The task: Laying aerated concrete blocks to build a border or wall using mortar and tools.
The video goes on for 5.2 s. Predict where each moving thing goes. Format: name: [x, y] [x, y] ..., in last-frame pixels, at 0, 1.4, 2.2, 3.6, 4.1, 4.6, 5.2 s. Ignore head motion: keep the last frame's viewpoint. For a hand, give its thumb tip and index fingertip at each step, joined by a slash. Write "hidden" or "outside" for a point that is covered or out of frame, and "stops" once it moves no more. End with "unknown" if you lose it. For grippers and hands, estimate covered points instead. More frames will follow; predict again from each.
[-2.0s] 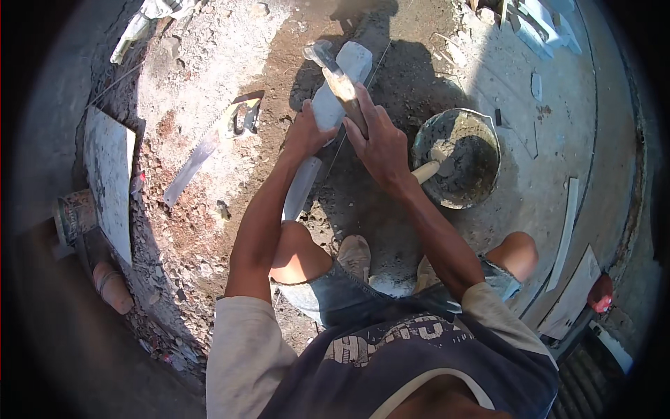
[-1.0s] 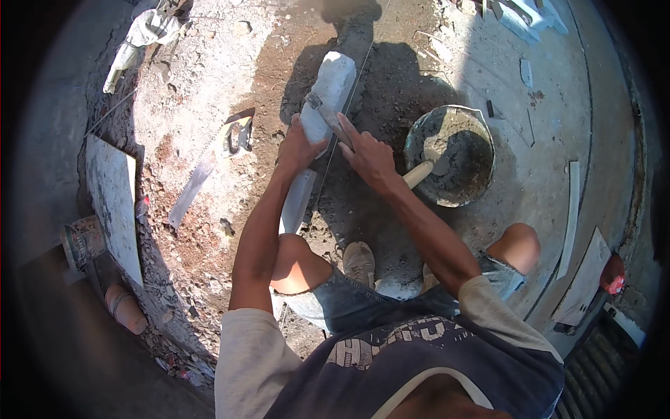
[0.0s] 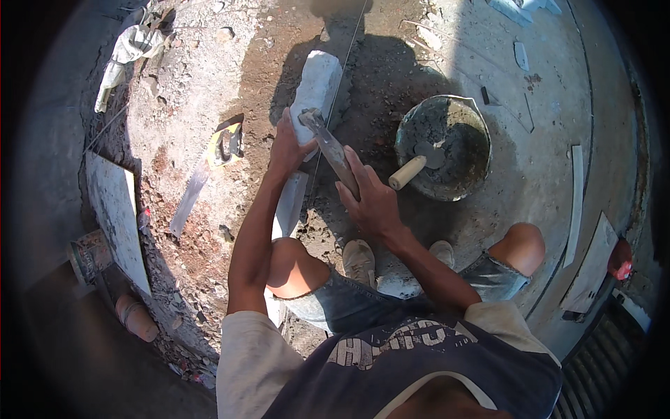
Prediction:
claw hammer with wooden handle: [331, 150] [534, 324] [545, 359] outside hidden hidden [489, 113]
long white aerated concrete block: hidden [359, 380] [359, 380] outside hidden hidden outside
right hand: [340, 188]/[349, 147] [530, 339]/[530, 343] [559, 380]/[563, 352] outside unknown

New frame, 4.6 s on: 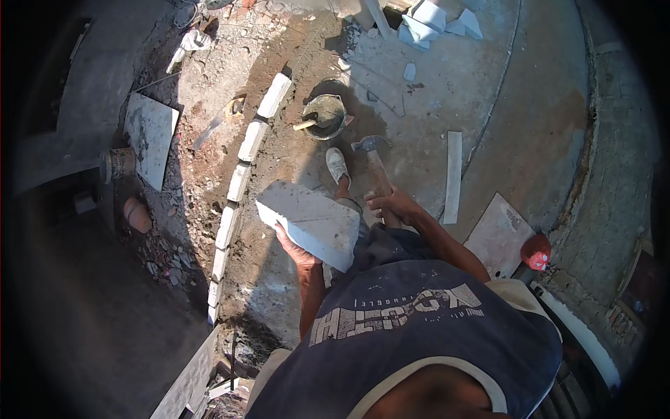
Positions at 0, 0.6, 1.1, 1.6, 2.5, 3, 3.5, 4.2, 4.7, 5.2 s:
claw hammer with wooden handle: [379, 173] [349, 102] [328, 108] [345, 67] [357, 51] [330, 50] [339, 42] [347, 52] [353, 93] [353, 93]
long white aerated concrete block: [309, 223] [282, 262] [300, 258] [268, 195] [313, 97] [293, 76] [305, 69] [293, 38] [300, 53] [300, 58]
mortar bucket with trowel in it: [325, 116] [325, 116] [323, 118] [351, 77] [398, 60] stops
left hand: [272, 223]/[288, 203] [265, 275]/[281, 273] [281, 269]/[294, 273] [249, 203]/[259, 207] [285, 100]/[311, 103] [275, 77]/[299, 93] [311, 100]/[297, 69] [294, 46]/[289, 28] [300, 55]/[296, 40] [301, 61]/[297, 46]
right hand: [370, 203]/[369, 192] [345, 120]/[353, 111] [328, 122]/[334, 115] [348, 81]/[351, 77] [348, 63]/[348, 62] [311, 71]/[328, 56] [325, 52]/[338, 51] [339, 53]/[343, 57] [353, 100]/[355, 87] [355, 103]/[356, 93]

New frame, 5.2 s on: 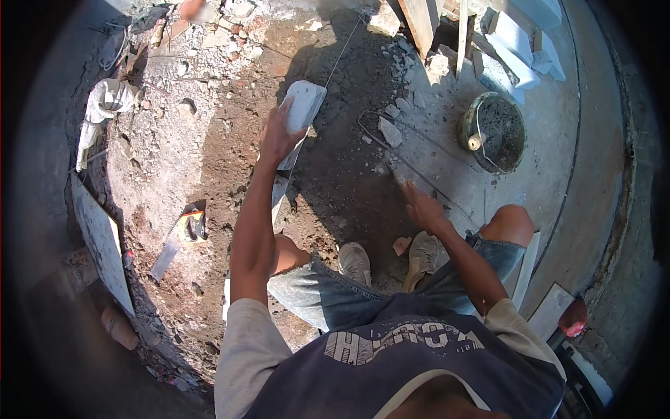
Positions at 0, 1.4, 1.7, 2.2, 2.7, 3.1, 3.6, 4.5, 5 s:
claw hammer with wooden handle: [404, 185] [309, 113] [310, 111] [321, 113] [308, 121] [312, 122] [314, 127] [383, 165] [438, 183]
left hand: [304, 128]/[291, 95] [295, 140]/[269, 109] [295, 143]/[270, 111] [294, 156]/[269, 131] [295, 159]/[270, 135] [300, 154]/[275, 136] [301, 157]/[276, 142] [286, 163]/[269, 142] [279, 156]/[251, 131]
right hand: [410, 208]/[409, 185] [324, 144]/[320, 110] [325, 145]/[320, 109] [330, 135]/[325, 102] [324, 152]/[315, 122] [323, 150]/[317, 116] [337, 159]/[326, 127] [387, 194]/[397, 162] [462, 231]/[461, 211]

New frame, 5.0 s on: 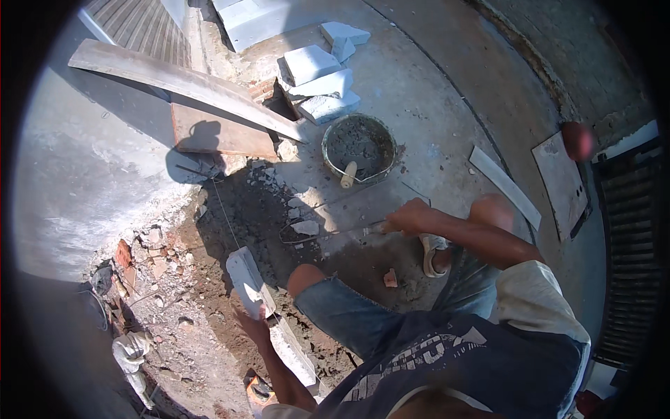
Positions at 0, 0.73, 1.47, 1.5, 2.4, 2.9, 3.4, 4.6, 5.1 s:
claw hammer with wooden handle: [361, 224] [346, 230] stops
short white aerated concrete block offcut: [311, 64] [311, 64] [311, 64] [311, 64] [311, 64] [312, 64] [315, 50] [615, 353] [588, 346]
left hand: [262, 306]/[232, 306] [370, 380]/[345, 379] [490, 252]/[470, 275] [495, 238]/[477, 263] [520, 57]/[542, 90] [511, 46]/[534, 78] [510, 54]/[529, 87] unknown
right hand: [406, 234]/[394, 222] [467, 291]/[442, 270] [500, 87]/[482, 82] [493, 75]/[474, 71] [317, 49]/[312, 46] [313, 61]/[307, 51] [322, 44]/[298, 37] [602, 361]/[570, 418] outside/[409, 409]

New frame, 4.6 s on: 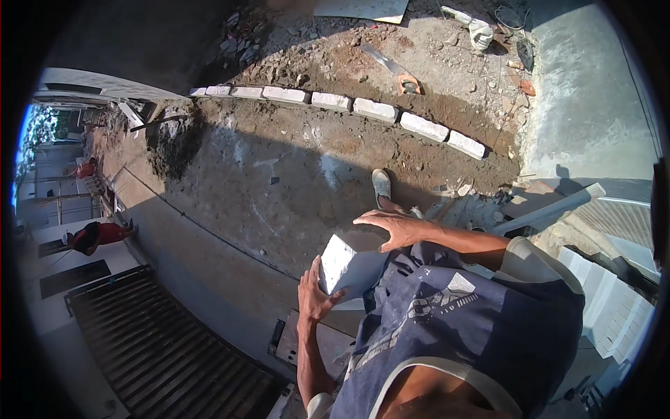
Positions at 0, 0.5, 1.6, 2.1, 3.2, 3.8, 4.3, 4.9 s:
short white aerated concrete block offcut: [351, 264] [279, 264] [275, 166] [292, 130] [422, 184] stops
hand saw with orange handle: [393, 68] [393, 68] [396, 68] [432, 126] [424, 222] [412, 207] stops
left hand: [349, 294]/[316, 258] [287, 287]/[259, 276] [274, 170]/[253, 152] [279, 141]/[279, 109] [411, 181]/[430, 174] [429, 179]/[437, 171] stops
right hand: [382, 251]/[357, 221] [395, 167]/[394, 164] [407, 93]/[412, 88] [402, 154]/[405, 160] [384, 249]/[384, 254] [388, 229]/[387, 233] [389, 233]/[395, 235] [393, 228]/[400, 230]

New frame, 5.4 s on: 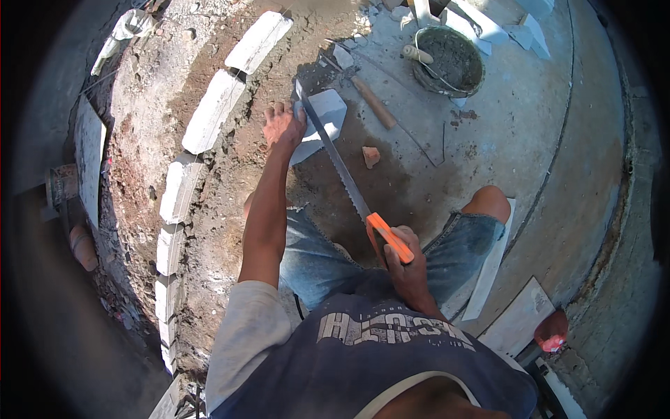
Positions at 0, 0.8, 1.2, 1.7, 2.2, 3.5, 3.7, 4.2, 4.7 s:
hand saw with orange handle: [349, 181] [331, 150] [322, 125] [332, 150] [346, 185] [336, 178] [327, 157] [328, 131] [326, 125]
left hand: [303, 109]/[290, 102] [301, 135]/[292, 99] [310, 134]/[296, 104] [310, 133]/[297, 101] [301, 134]/[290, 106] [296, 129]/[287, 107] [303, 134]/[292, 101] [313, 132]/[304, 102] [317, 130]/[304, 96]
right hand: [387, 247]/[394, 227] [358, 199]/[365, 181] [350, 169]/[358, 157] [363, 199]/[371, 181] [385, 249]/[392, 230] [374, 235]/[381, 217] [358, 204]/[366, 184] [351, 175]/[360, 158] [350, 166]/[358, 152]

